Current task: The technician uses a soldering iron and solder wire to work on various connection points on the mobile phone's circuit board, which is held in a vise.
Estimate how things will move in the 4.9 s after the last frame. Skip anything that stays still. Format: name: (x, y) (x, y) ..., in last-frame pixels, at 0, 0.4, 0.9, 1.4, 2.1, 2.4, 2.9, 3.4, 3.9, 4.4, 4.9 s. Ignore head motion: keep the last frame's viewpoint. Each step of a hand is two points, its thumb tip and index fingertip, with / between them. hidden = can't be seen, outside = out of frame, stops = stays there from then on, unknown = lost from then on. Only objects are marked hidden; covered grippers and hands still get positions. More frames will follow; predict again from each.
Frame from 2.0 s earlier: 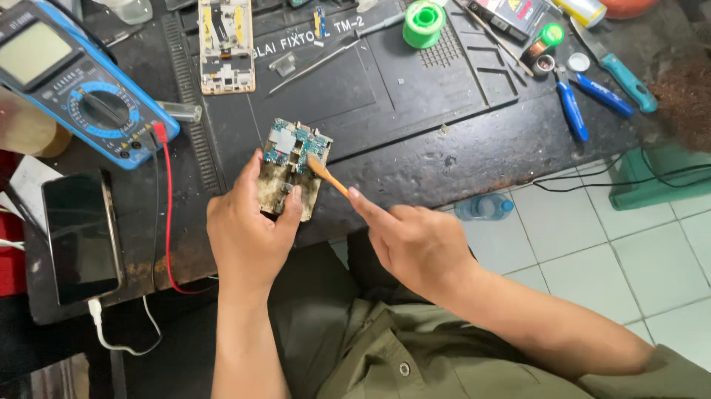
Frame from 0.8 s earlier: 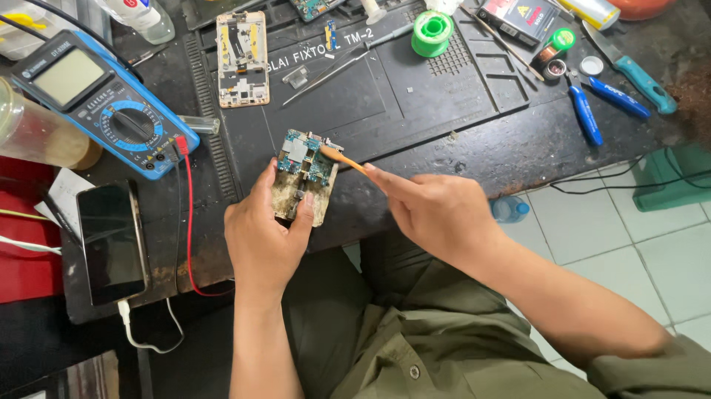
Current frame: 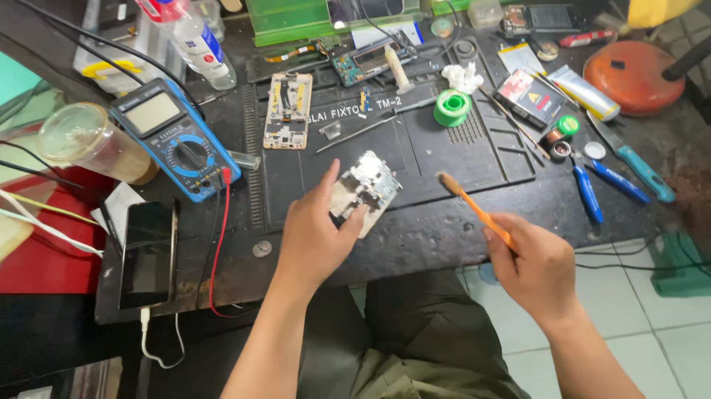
orange toothbrush: (478, 211) (473, 217) (487, 227) (471, 233) (427, 224) (379, 244) (384, 317) (433, 205) (429, 271) (391, 364) (398, 303)
clear thinner bottle with blue and white label: (200, 47) (200, 47) (200, 47) (194, 32) (381, 280) (367, 315) (375, 358) (322, 315) (296, 333) (312, 385) (292, 324)
blue bottle cap: hidden hidden hidden outside (419, 235) (427, 231) (438, 224) (447, 219) stops
left hand: (359, 210)/(334, 161) (346, 194)/(322, 148) (276, 39)/(234, 25) (258, 35)/(221, 29) (373, 326)/(375, 340) (343, 365)/(340, 384) outside/(381, 339) (317, 371)/(312, 316) (293, 387)/(271, 323) outside (292, 369)/(261, 318)
right hand: (490, 235)/(487, 221) (503, 234)/(494, 226) (516, 241)/(503, 231) (488, 241)/(482, 231) (434, 252)/(428, 236) (391, 269)/(421, 281) (388, 351)/(406, 318) (446, 239)/(443, 213) (503, 272)/(473, 264) (462, 381)/(451, 363) (461, 302)/(438, 287)

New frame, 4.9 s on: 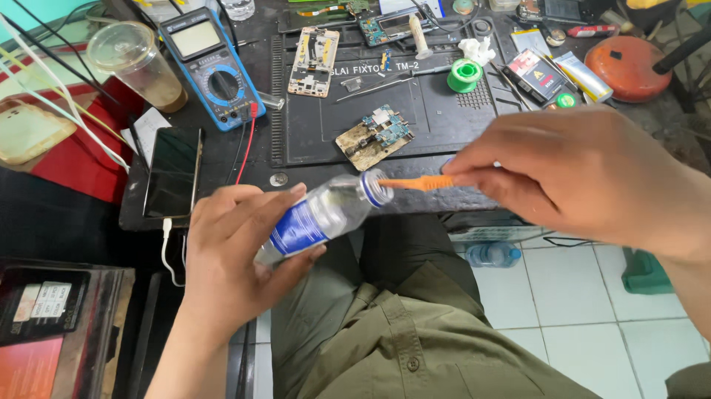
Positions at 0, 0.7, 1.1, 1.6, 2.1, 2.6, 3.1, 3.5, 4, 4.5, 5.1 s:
orange toothbrush: (420, 183) (417, 142) (421, 146) (418, 144) (420, 145) (416, 149) (412, 151) (402, 155) (402, 146) (462, 130) (479, 115)
clear thinner bottle with blue and white label: (318, 218) (279, 156) (255, 156) (249, 159) (246, 164) (243, 163) (244, 161) (244, 158) (246, 153) (351, 186) (387, 223)
blue bottle cap: (454, 166) (454, 166) (454, 166) (454, 166) (454, 166) (454, 166) (454, 166) (454, 166) (454, 166) (463, 163) (430, 180)
left hand: (321, 242)/(302, 191) (313, 176)/(267, 152) (298, 170)/(253, 153) (287, 170)/(237, 155) (286, 175)/(235, 161) (284, 173)/(234, 161) (285, 168)/(236, 156) (286, 168)/(238, 158) (285, 170)/(237, 157) (365, 207)/(333, 174) (397, 248)/(391, 214)
right hand: (474, 180)/(455, 169) (447, 159)/(437, 155) (450, 168)/(438, 168) (448, 173)/(434, 162) (446, 175)/(433, 159) (441, 179)/(429, 164) (436, 178)/(428, 166) (434, 181)/(424, 167) (436, 175)/(427, 162) (457, 170)/(478, 166) (446, 192)/(484, 172)

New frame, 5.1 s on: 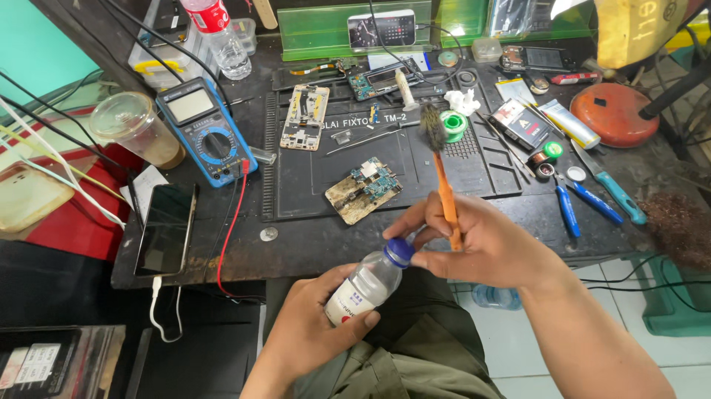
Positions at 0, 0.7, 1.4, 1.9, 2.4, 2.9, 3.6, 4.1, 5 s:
orange toothbrush: (444, 186) (406, 123) (446, 178) (449, 171) (469, 153) (498, 153) (487, 158) stops
clear thinner bottle with blue and white label: (363, 288) (366, 205) (248, 20) (254, 30) (261, 36) stops
blue bottle cap: (399, 250) (289, 73) outside stops
left hand: (376, 313)/(372, 274) (374, 217)/(351, 176) (263, 33)/(231, 23) (279, 43)/(246, 44) (333, 86)/(316, 65) (352, 109)/(349, 102) (351, 115)/(346, 120) (374, 147)/(371, 137) (394, 172)/(395, 155)
right hand: (417, 260)/(453, 241) (411, 152)/(429, 172) (470, 193)/(463, 187) (475, 196)/(468, 169) (484, 194)/(475, 187) (484, 184)/(490, 172) (469, 178)/(488, 149) (458, 180)/(461, 159) outside

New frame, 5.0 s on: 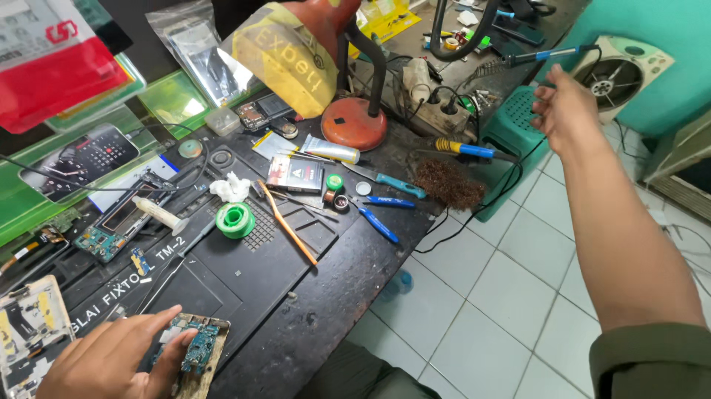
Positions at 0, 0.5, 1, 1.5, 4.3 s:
blue-handled soldering iron: (544, 54) (505, 109) (459, 172) (404, 248) (395, 243)
left hand: (188, 332)/(178, 306) (75, 351)/(110, 319) (82, 372)/(130, 355) (247, 271)/(248, 251) outside

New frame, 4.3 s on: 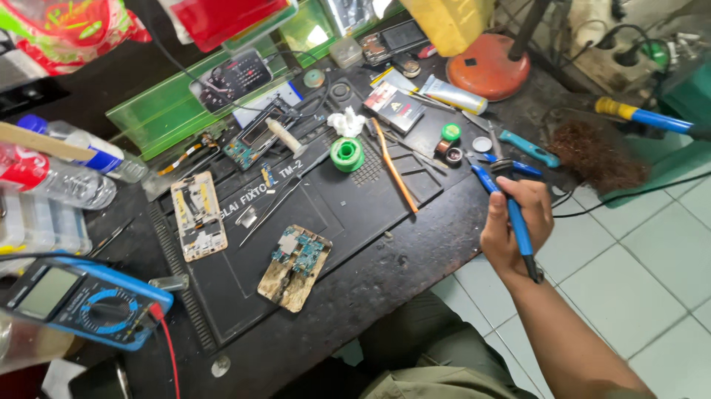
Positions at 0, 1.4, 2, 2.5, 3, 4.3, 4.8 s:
blue-handled soldering iron: (514, 213) (516, 217) (516, 219) (514, 224) (515, 220) (312, 264) (323, 262)
black and red cigarette pack: (393, 107) (406, 111) (325, 65) (392, 101) stops
small round green spool of solder wick: (314, 79) (314, 79) hidden hidden hidden (270, 297) (270, 296)
left hand: (127, 364)/(113, 362) (425, 126)/(395, 72) (356, 75)/(303, 7) (342, 60)/(332, 36) (320, 84)/(309, 70) (265, 305)/(269, 272) (275, 280)/(277, 286)
right hand: (498, 192)/(501, 179) (500, 209)/(503, 198) (501, 212)/(505, 200) (500, 211)/(505, 200) (502, 211)/(505, 199) (280, 285)/(287, 265) (290, 283)/(296, 260)

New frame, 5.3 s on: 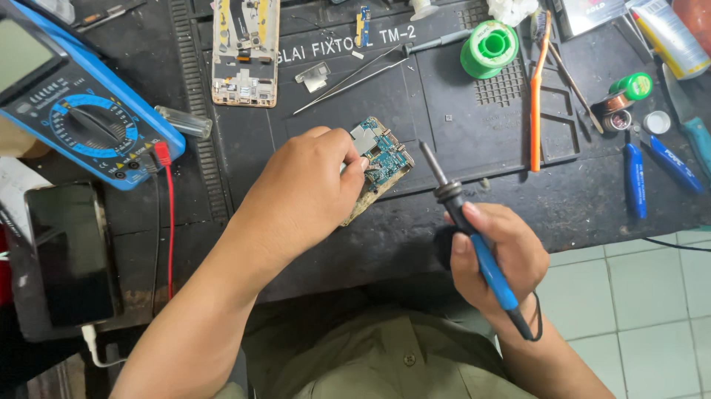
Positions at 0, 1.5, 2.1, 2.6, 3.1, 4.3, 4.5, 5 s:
blue-handled soldering iron: (480, 249) (438, 252) stops
right hand: (454, 236)/(463, 209) (419, 228)/(431, 229) (417, 232)/(428, 229) (420, 235)/(430, 231) (415, 230)/(425, 225) stops

